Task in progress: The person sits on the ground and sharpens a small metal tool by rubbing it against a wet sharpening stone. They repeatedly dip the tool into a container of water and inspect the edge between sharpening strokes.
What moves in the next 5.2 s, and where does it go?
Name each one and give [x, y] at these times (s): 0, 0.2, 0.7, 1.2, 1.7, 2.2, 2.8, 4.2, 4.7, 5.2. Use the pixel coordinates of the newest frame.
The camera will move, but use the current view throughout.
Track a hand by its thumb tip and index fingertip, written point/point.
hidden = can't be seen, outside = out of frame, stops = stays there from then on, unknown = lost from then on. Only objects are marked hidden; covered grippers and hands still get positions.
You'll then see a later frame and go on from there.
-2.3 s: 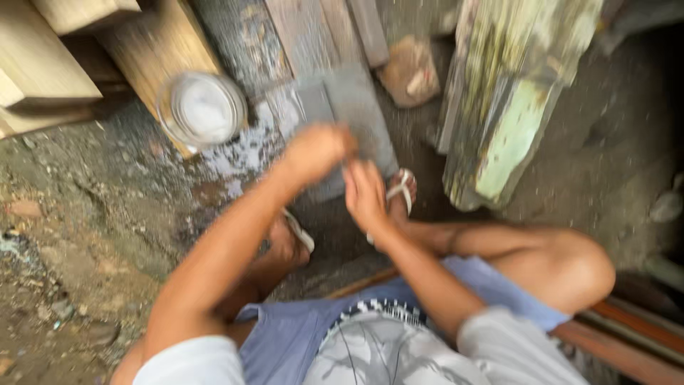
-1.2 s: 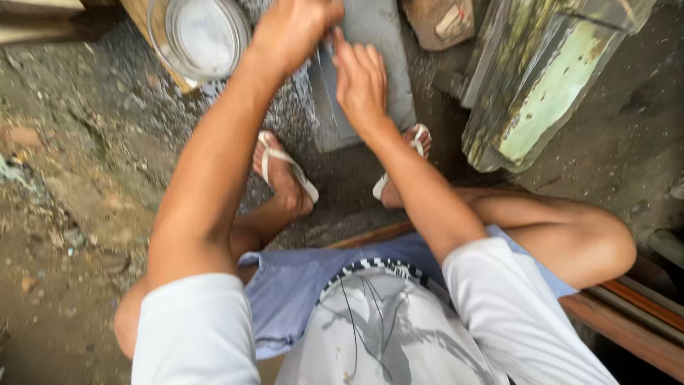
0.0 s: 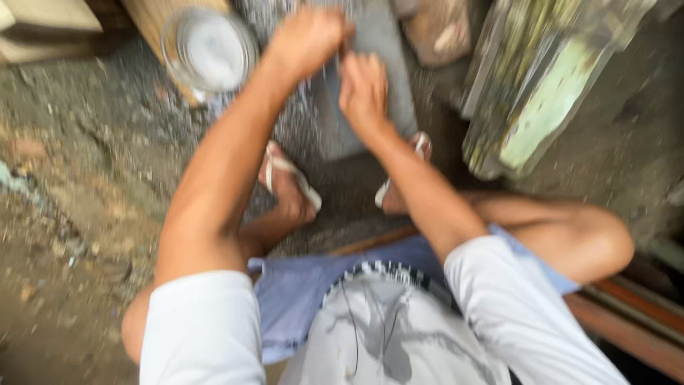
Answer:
small slotted metal blade: [343, 52] [360, 141] [360, 122] [350, 51] outside [344, 65] [348, 124] [335, 10] [353, 114] [360, 62]
left hand: [340, 60]/[343, 55] [349, 108]/[350, 105] [353, 90]/[355, 87] [349, 49]/[351, 46] [341, 41]/[342, 39] [338, 63]/[342, 62] [339, 94]/[347, 89] [340, 90]/[347, 87] [351, 90]/[355, 87] outside
right hand: [351, 92]/[350, 84] [358, 127]/[355, 111] [359, 113]/[357, 98] [356, 77]/[355, 66] [352, 45]/[351, 35] [355, 88]/[351, 81] [352, 123]/[350, 119] [350, 72]/[352, 52] [353, 101]/[352, 93] [366, 72]/[360, 59]

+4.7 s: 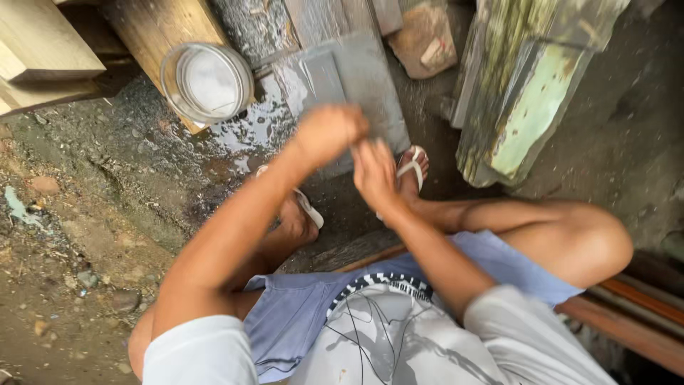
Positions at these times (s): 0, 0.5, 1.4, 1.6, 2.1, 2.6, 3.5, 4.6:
small slotted metal blade: [356, 144] [362, 99] [342, 164] [330, 156] [303, 105] [344, 123] [365, 127] [360, 149]
left hand: [354, 123]/[358, 120] [333, 46]/[342, 39] [303, 168]/[306, 156] [198, 93]/[207, 92] [212, 81]/[211, 86] [295, 95]/[314, 107] [231, 51]/[244, 61] [336, 199]/[320, 167]
right hand: [356, 132]/[355, 125] [368, 108]/[362, 96] [352, 171]/[349, 166] [339, 156]/[333, 156] [299, 102]/[300, 101] [353, 114]/[341, 111] [370, 116]/[363, 114] [377, 144]/[374, 139]

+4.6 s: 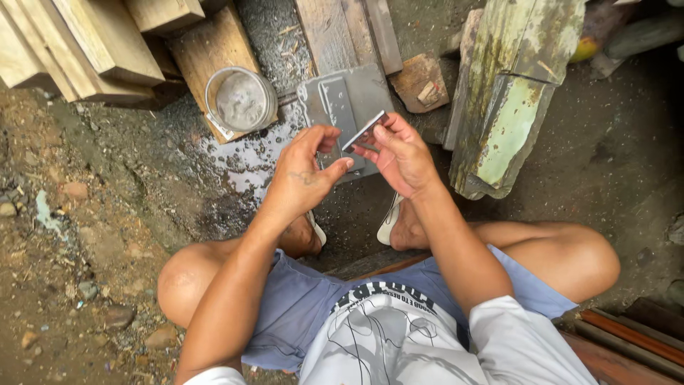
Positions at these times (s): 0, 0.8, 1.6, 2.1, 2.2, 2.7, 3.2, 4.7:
small slotted metal blade: [364, 132] [351, 143] [351, 148] [356, 151] [356, 151] [356, 150] [355, 152] [359, 156]
left hand: [345, 161]/[333, 136] [334, 149]/[327, 142] [336, 150]/[331, 140] [339, 152]/[333, 144] [339, 152]/[333, 144] [338, 152]/[332, 146] [338, 155]/[334, 149] [344, 160]/[340, 151]
right hand: [377, 127]/[375, 124] [366, 151]/[362, 142] [366, 162]/[363, 149] [369, 163]/[368, 151] [369, 164]/[367, 151] [370, 161]/[365, 153] [369, 162]/[366, 151] [374, 163]/[371, 152]

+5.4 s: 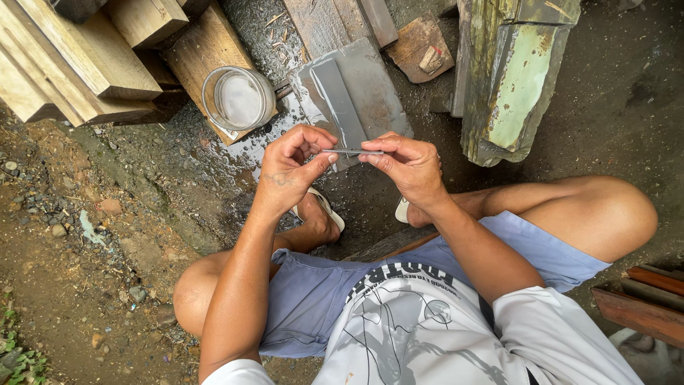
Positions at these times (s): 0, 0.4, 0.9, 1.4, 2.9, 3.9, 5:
small slotted metal blade: [352, 152] [351, 155] [354, 165] [361, 173] [370, 148] [372, 149] [375, 153]
left hand: [335, 159]/[330, 148] [334, 158]/[330, 147] [336, 162]/[332, 152] [345, 166]/[343, 156] [350, 143]/[351, 125] [361, 137]/[363, 131] [363, 122]/[365, 121]
right hand: [372, 159]/[365, 147] [371, 169]/[364, 157] [374, 182]/[365, 163] [388, 178]/[372, 170] [375, 161]/[374, 142] [373, 156]/[375, 133] [371, 142]/[369, 121]

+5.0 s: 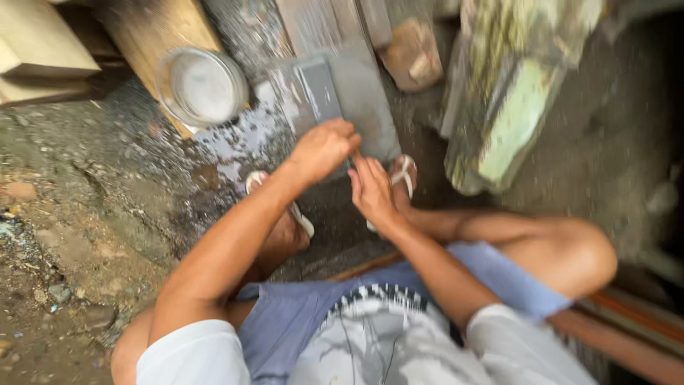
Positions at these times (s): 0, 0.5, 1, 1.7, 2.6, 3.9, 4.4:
small slotted metal blade: [352, 160] [334, 105] [333, 91] [339, 113] [338, 96] [349, 164] [343, 154]
left hand: [341, 124]/[342, 122] [327, 105]/[330, 101] [329, 108]/[333, 102] [333, 112]/[333, 108] [331, 97]/[333, 94] [336, 134]/[338, 131] [335, 134]/[341, 129]
right hand: [349, 148]/[348, 125] [341, 130]/[338, 108] [342, 132]/[341, 114] [346, 136]/[346, 131] [344, 128]/[342, 113] [348, 152]/[347, 137] [348, 152]/[346, 142]

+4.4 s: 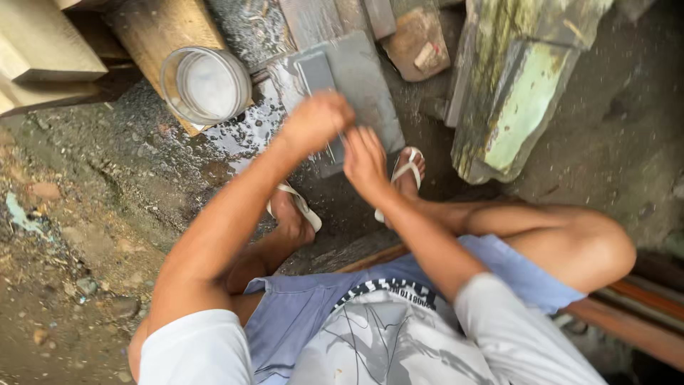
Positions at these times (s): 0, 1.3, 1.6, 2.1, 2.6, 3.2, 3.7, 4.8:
small slotted metal blade: [343, 135] [327, 57] [347, 134] [338, 94] [330, 51] [346, 136] [318, 144] [330, 111]
left hand: [335, 114]/[340, 109] [323, 63]/[323, 57] [333, 99]/[335, 94] [332, 84]/[333, 79] [328, 52]/[328, 48] [323, 146]/[330, 112] [311, 155]/[309, 143] [319, 103]/[334, 99]
right hand: [348, 132]/[346, 122] [337, 89]/[336, 80] [346, 117]/[345, 103] [345, 110]/[343, 96] [339, 85]/[340, 74] [363, 140]/[338, 134] [354, 154]/[334, 147] [332, 101]/[327, 98]

